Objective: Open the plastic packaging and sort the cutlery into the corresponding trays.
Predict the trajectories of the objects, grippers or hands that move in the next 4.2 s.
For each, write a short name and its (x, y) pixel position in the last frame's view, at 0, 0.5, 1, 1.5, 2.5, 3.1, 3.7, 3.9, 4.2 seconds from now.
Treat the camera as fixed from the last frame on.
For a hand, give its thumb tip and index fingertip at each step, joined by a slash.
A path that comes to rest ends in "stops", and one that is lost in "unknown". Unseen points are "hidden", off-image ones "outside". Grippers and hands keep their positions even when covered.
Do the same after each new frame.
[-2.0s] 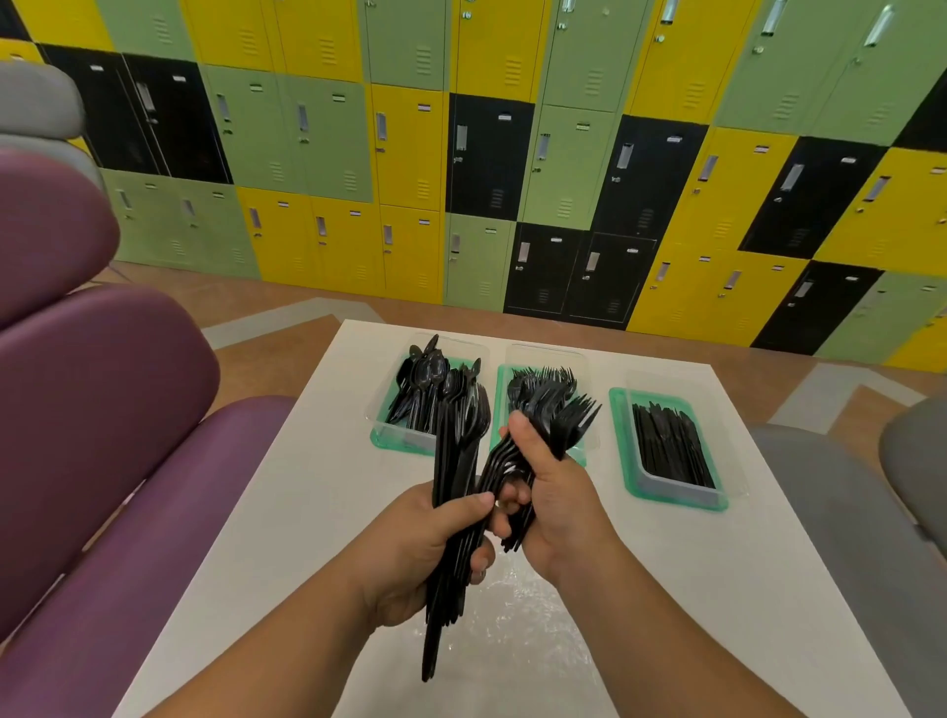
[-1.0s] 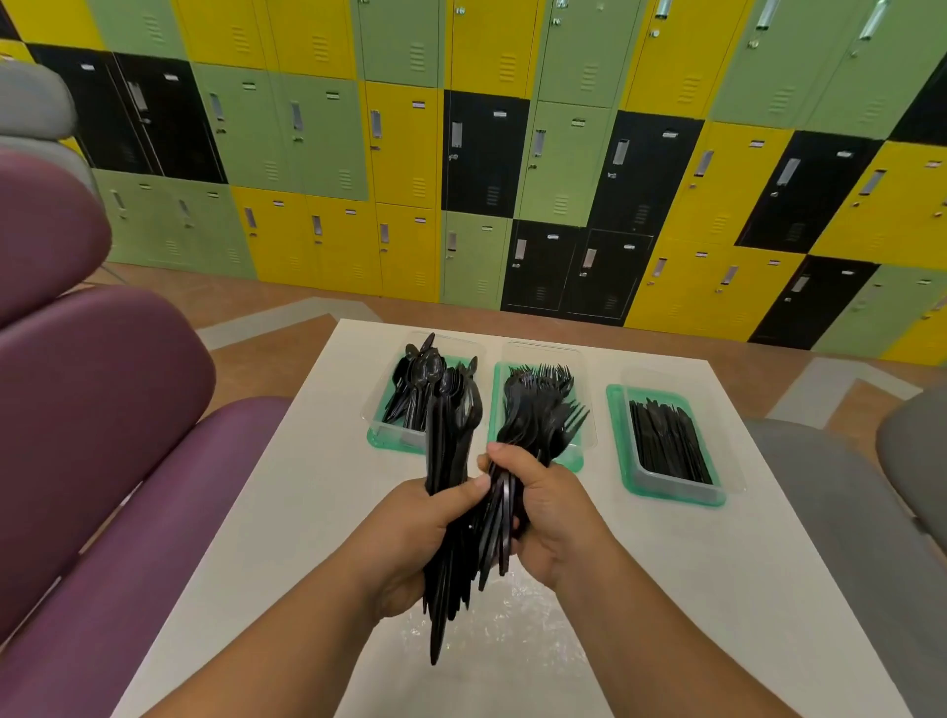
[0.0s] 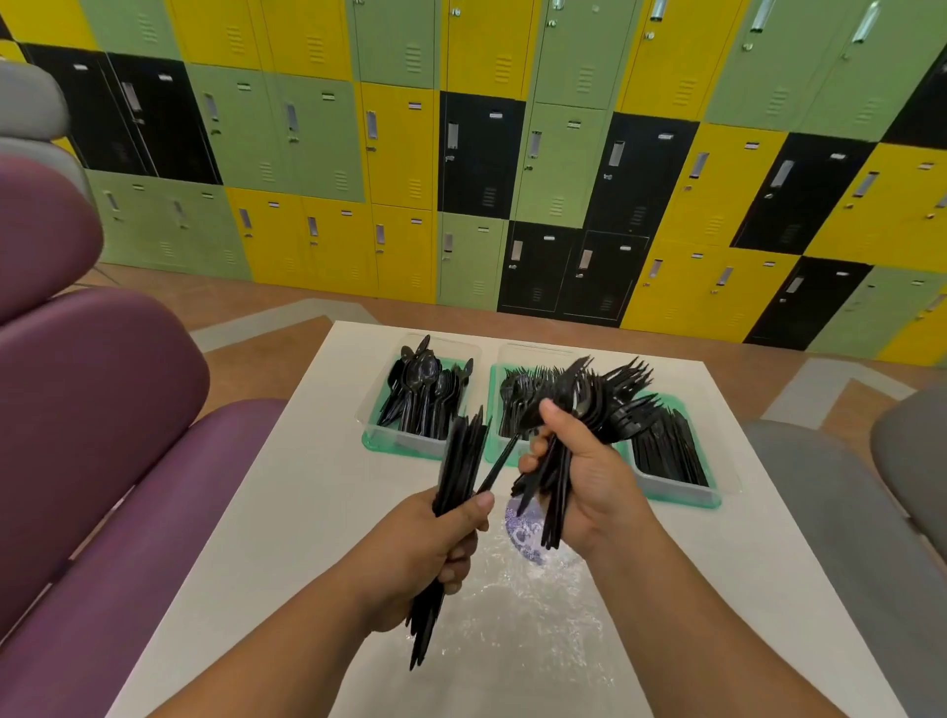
bunch of black plastic forks: (570, 444) (534, 442) (550, 375) (536, 398) hidden hidden hidden hidden hidden
bunch of black plastic knives: (448, 526) (457, 510) (396, 496) (386, 480) (417, 465) (502, 451) (589, 472) (655, 448) (670, 418)
left hand: (492, 497)/(476, 529) (497, 476)/(491, 516) (428, 463)/(431, 485) (414, 446)/(416, 461) (434, 428)/(438, 455) (515, 411)/(507, 384) (587, 407)/(579, 389) (569, 435)/(571, 431) (528, 455)/(535, 450)
right hand: (533, 404)/(534, 427) (499, 423)/(490, 437) (526, 374)/(523, 381) (503, 400)/(524, 407) (526, 396)/(525, 390) (492, 466)/(482, 465) (578, 466)/(566, 472) (637, 438)/(634, 445) (661, 408)/(656, 416)

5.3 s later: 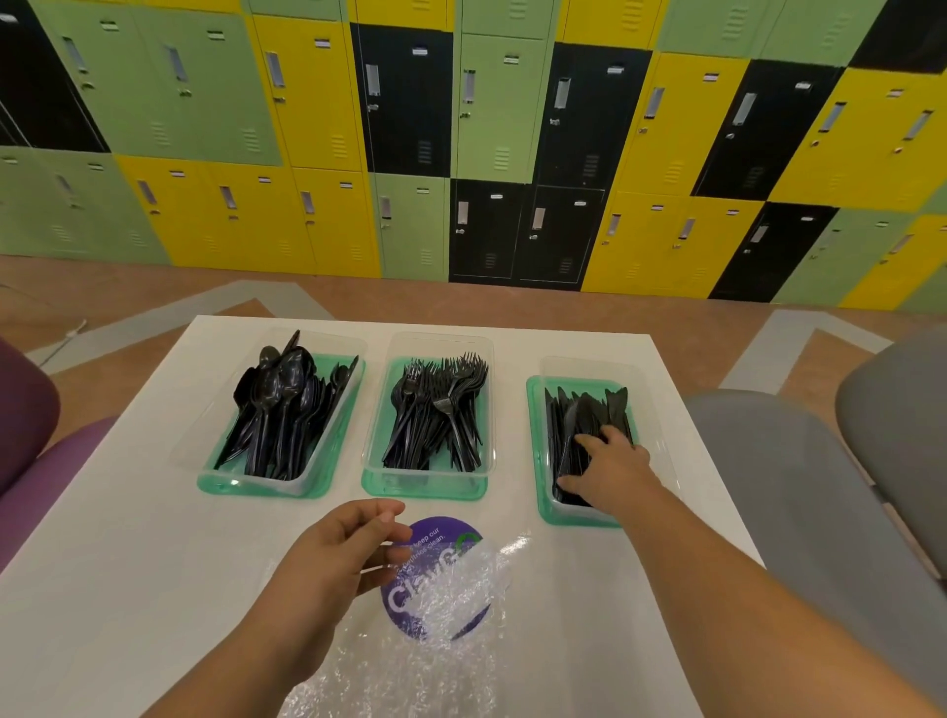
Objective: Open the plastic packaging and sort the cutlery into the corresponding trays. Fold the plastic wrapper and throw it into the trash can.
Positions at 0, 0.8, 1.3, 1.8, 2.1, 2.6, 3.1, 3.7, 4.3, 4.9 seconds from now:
clear plastic wrapper: (400, 648) (400, 648) (402, 639) (384, 533) (395, 508) (375, 516) (419, 601) (401, 609) (449, 544) (447, 588)
left hand: (387, 512)/(403, 509) (259, 640)/(240, 624) (237, 679)/(250, 695) (118, 642)/(135, 621) (114, 589)/(146, 596) (89, 544)/(187, 546) (170, 636)/(183, 650) (188, 656)/(208, 649) (285, 695)/(304, 529) (288, 645)/(296, 658)
right hand: (558, 473)/(580, 429) (484, 646)/(524, 642) (482, 704)/(468, 691) (362, 710)/(375, 663) (374, 670)/(358, 649) (400, 689)/(374, 685) (478, 659)/(450, 672) (436, 632)/(428, 638) (435, 578)/(426, 581) (451, 647)/(413, 669)

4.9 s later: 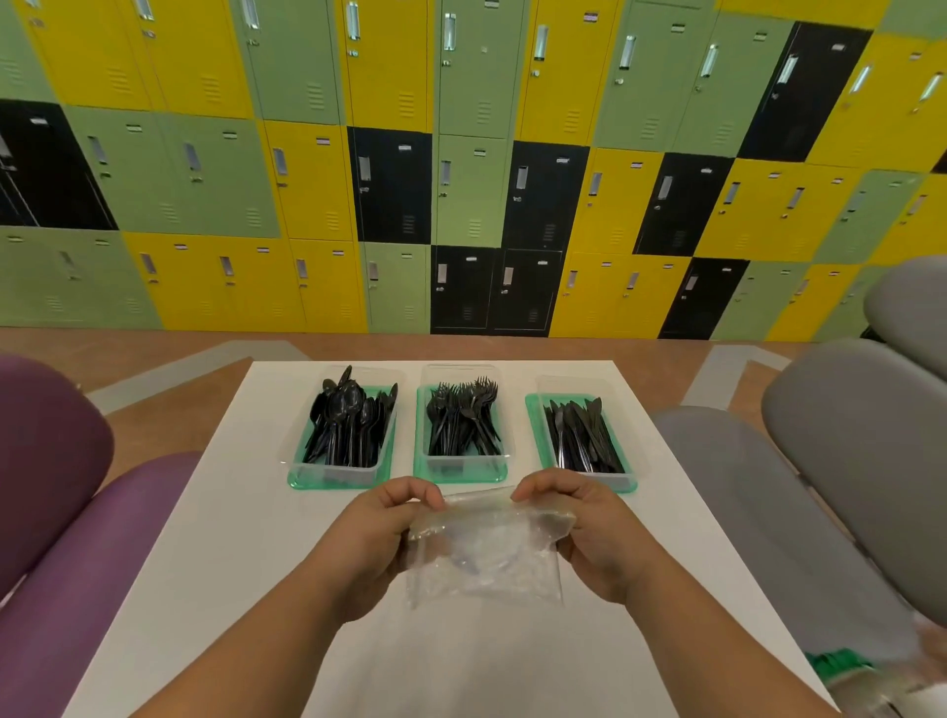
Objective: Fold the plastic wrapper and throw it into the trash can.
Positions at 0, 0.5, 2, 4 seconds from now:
clear plastic wrapper: (485, 548) (486, 542) (650, 610) hidden
left hand: (434, 516)/(448, 511) (463, 541)/(451, 488) (621, 637)/(630, 578) (679, 612)/(691, 608)
right hand: (526, 507)/(515, 502) (548, 500)/(510, 486) (683, 623)/(671, 606) unknown

